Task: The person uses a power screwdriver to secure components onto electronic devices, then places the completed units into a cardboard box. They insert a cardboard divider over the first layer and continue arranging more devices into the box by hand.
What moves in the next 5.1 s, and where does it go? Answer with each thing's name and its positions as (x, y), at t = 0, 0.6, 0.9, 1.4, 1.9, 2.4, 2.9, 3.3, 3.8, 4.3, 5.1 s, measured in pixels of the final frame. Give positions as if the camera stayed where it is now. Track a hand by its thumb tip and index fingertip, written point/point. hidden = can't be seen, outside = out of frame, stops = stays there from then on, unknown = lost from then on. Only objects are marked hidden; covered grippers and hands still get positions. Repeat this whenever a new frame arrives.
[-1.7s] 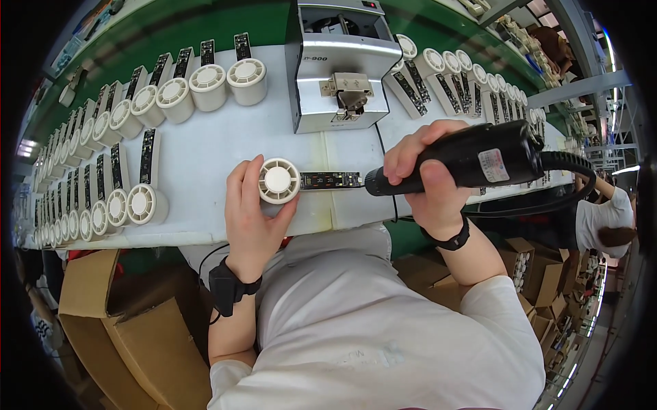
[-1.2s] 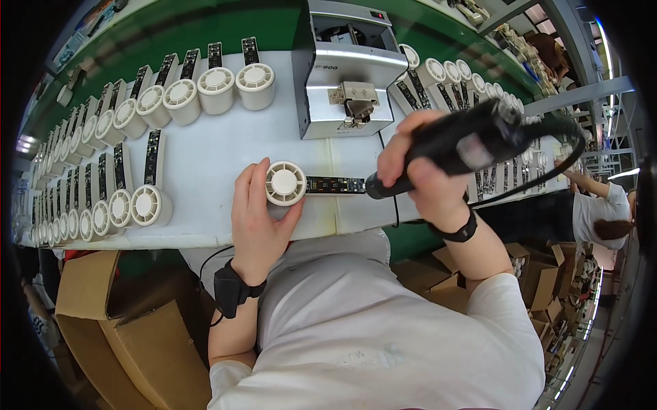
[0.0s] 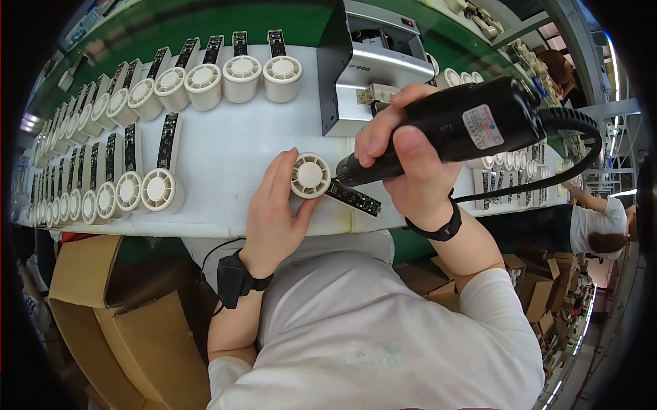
black power screwdriver: (447, 128) (445, 128) (445, 138) (449, 118) (467, 65) (467, 165) (438, 158) (438, 161) (434, 183) (504, 196) (494, 216)
white handheld fan with exposed circuit board: (321, 181) (322, 181) (322, 181) (321, 181) (320, 180) (319, 179) (318, 180) (318, 179) (314, 192) (309, 205) (195, 177)
right hand: (398, 134)/(391, 94) (400, 135)/(390, 97) (373, 153)/(380, 111) (398, 126)/(396, 92) (441, 43)/(438, 35) (418, 177)/(412, 117) (380, 178)/(384, 124) (377, 181)/(381, 126) (336, 214)/(364, 159) (533, 212)/(495, 137) (479, 229)/(467, 190)

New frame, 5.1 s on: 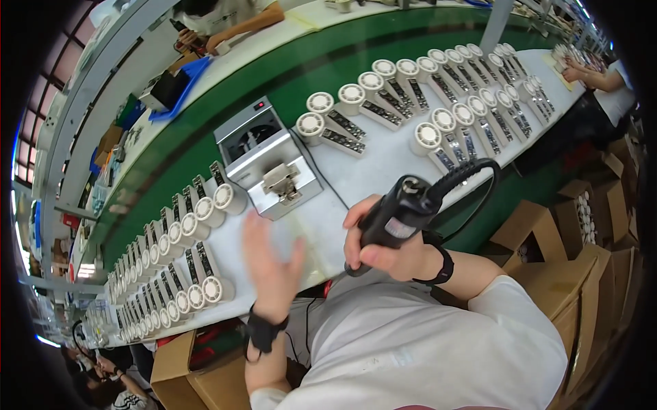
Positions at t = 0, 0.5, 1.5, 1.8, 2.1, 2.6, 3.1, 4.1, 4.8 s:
black power screwdriver: (393, 223) (443, 231) (254, 147) (311, 174) (330, 180) (327, 180) (294, 161) (335, 204) (333, 203)
white handheld fan with exposed circuit board: (431, 142) (425, 150) (286, 257) (286, 257) (286, 259) (286, 258) (287, 257) (287, 256) hidden
left hand: (298, 240)/(267, 217) (414, 160)/(414, 129) (294, 265)/(265, 252) stops
right hand: (360, 254)/(347, 219) (408, 271)/(392, 230) (233, 165)/(237, 152) (290, 182)/(290, 162) (308, 188)/(308, 163) (304, 195)/(306, 177) (277, 162)/(272, 142) (316, 212)/(315, 184) (320, 210)/(319, 186)

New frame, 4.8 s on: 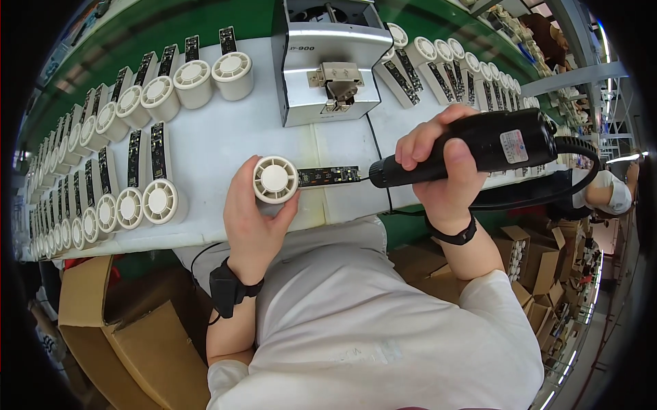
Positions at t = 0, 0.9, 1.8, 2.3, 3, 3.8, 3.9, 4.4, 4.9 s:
black power screwdriver: (468, 147) (474, 50) (407, 83) (390, 101) (417, 19) (404, 135) (403, 140) (399, 150) (500, 161)
white handheld fan with exposed circuit board: hidden (290, 179) (290, 177) (286, 176) (293, 177) (287, 178) (286, 178) (282, 177) (231, 198)
right hand: (457, 146)/(445, 116) (441, 31)/(431, 10) (340, 93)/(337, 62) (295, 142)/(300, 100) (377, 3)/outside (348, 163)/(344, 101) (339, 176)/(342, 113) (321, 188)/(329, 128) (539, 146)/(510, 113)

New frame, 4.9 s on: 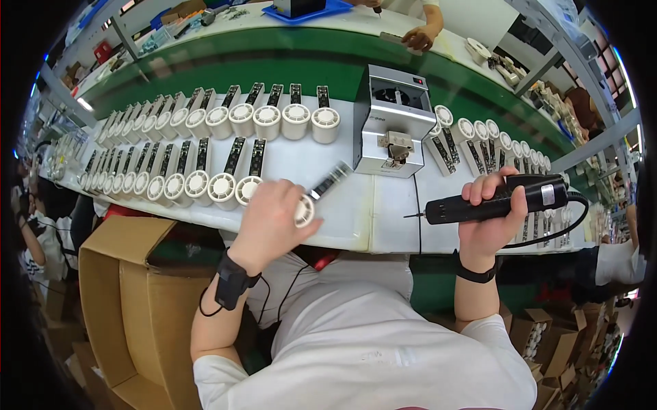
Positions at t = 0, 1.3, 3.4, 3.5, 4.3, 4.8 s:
black power screwdriver: (495, 201) (555, 271) (483, 178) (480, 178) (475, 175) (466, 167)
white handheld fan with exposed circuit board: (310, 203) (285, 190) stops
white handheld fan with exposed circuit board: hidden (496, 208) hidden hidden (372, 191) (368, 193)
left hand: (314, 220)/(306, 198) (475, 207)/(489, 186) unknown
right hand: (522, 188)/(502, 167) (582, 271)/(577, 255) (474, 172)/(471, 156) (472, 173)/(469, 157) (461, 170)/(461, 157) (448, 163)/(451, 148)

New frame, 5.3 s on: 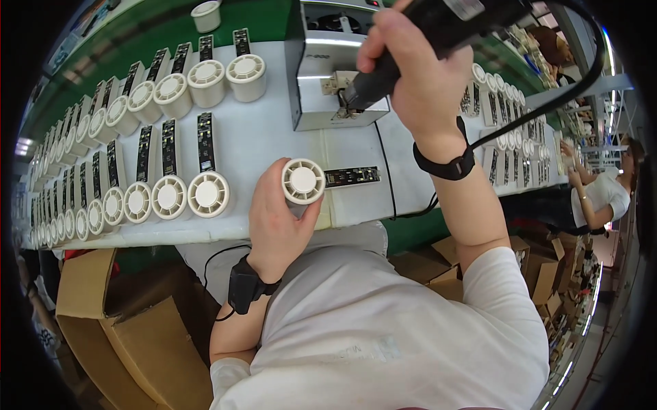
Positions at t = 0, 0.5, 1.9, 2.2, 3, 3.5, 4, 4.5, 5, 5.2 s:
black power screwdriver: (431, 36) (495, 154) (476, 61) (416, 49) (441, 105) (440, 91) (422, 51) (477, 141) (452, 126) (452, 127)
right hand: (387, 21)/(387, 17) (489, 149)/(474, 117) (479, 28)/(461, 16) (387, 26)/(385, 34) (371, 114)/(369, 84) (371, 105)/(367, 71) (391, 7)/(393, 21) (458, 183)/(444, 100) (391, 147)/(380, 92) (398, 141)/(383, 90)

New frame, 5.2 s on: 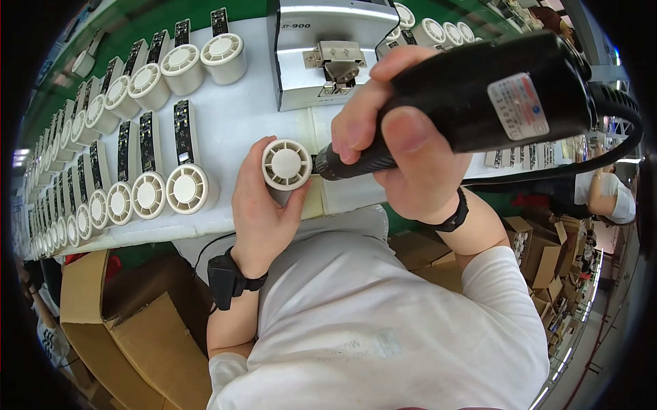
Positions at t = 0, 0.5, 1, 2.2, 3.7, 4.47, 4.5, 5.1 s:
black power screwdriver: (462, 105) (451, 144) (534, 175) (351, 138) (318, 145) (326, 150) stops
white handheld fan with exposed circuit board: (293, 165) (292, 166) (297, 160) (261, 224) (161, 172) (85, 249) (85, 255) outside
left hand: (301, 181)/(271, 141) (300, 184)/(270, 144) (302, 175)/(267, 136) (273, 256)/(221, 225) (216, 227)/(128, 181) (93, 300)/(80, 251) (92, 313)/(80, 265) outside
right hand: (389, 123)/(370, 59) (336, 180)/(347, 97) (524, 157)/(482, 77) (374, 118)/(351, 120) (349, 194)/(350, 149) (413, 236)/(406, 219) (413, 239)/(405, 222) (373, 177)/(375, 157)

